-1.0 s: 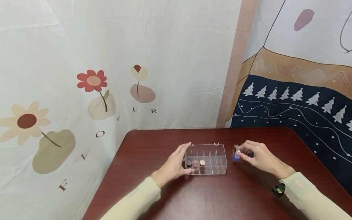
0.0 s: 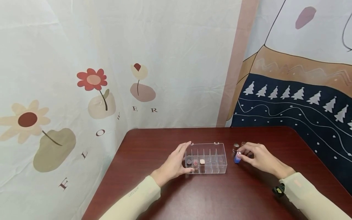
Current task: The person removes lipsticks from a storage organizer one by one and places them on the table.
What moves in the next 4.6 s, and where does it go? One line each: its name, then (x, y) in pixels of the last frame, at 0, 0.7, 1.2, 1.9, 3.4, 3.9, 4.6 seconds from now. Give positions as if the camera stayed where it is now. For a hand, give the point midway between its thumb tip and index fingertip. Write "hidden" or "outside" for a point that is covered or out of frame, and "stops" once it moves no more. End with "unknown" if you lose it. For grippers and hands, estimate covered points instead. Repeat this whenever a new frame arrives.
right hand: (233, 156) (233, 153) (228, 152) (212, 157) (196, 163) stops

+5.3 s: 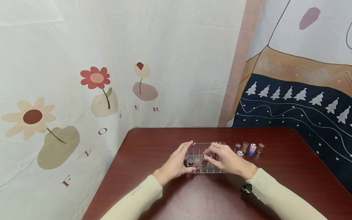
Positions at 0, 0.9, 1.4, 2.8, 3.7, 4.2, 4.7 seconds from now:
square brown lipstick with gold top: (205, 161) (216, 154) (227, 150) (247, 146) (247, 153) (246, 155) (246, 156)
right hand: (200, 158) (213, 151) (223, 147) (245, 141) (243, 149) (242, 152) (241, 154)

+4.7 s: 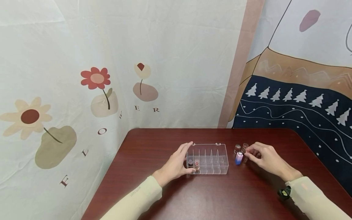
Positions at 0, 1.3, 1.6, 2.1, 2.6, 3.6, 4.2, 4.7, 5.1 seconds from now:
right hand: (241, 155) (243, 152) (240, 151) (230, 152) (219, 156) (198, 162) (192, 163) stops

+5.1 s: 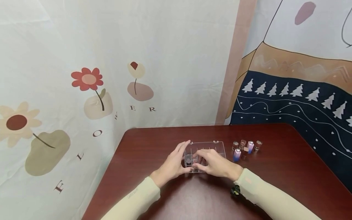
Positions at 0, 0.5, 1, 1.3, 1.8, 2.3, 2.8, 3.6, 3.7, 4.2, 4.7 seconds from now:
clear rose-gold round lipstick: (195, 162) (195, 162) (195, 162) (195, 161) (198, 158) (203, 155) (209, 152) (220, 147) (222, 146) (231, 145) (241, 142)
right hand: (189, 163) (188, 163) (189, 161) (190, 159) (192, 156) (198, 153) (204, 150) (217, 146) (219, 145) (230, 142) (239, 140)

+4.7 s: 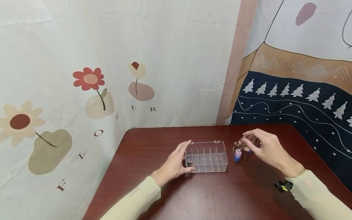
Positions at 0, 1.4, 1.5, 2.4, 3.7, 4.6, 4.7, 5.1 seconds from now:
clear rose-gold round lipstick: (241, 142) (255, 145) (255, 146) (254, 152) stops
right hand: (240, 140) (253, 142) (253, 143) (251, 150) (247, 152) (249, 148) (249, 147) (245, 145)

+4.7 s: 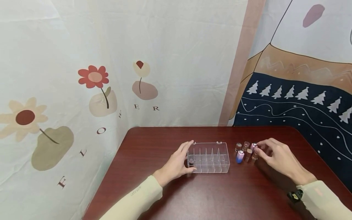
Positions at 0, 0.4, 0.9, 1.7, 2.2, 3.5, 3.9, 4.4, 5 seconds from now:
right hand: (252, 149) (248, 147) (237, 147) (210, 153) (198, 157) (185, 163) (185, 163) (185, 163) (188, 161)

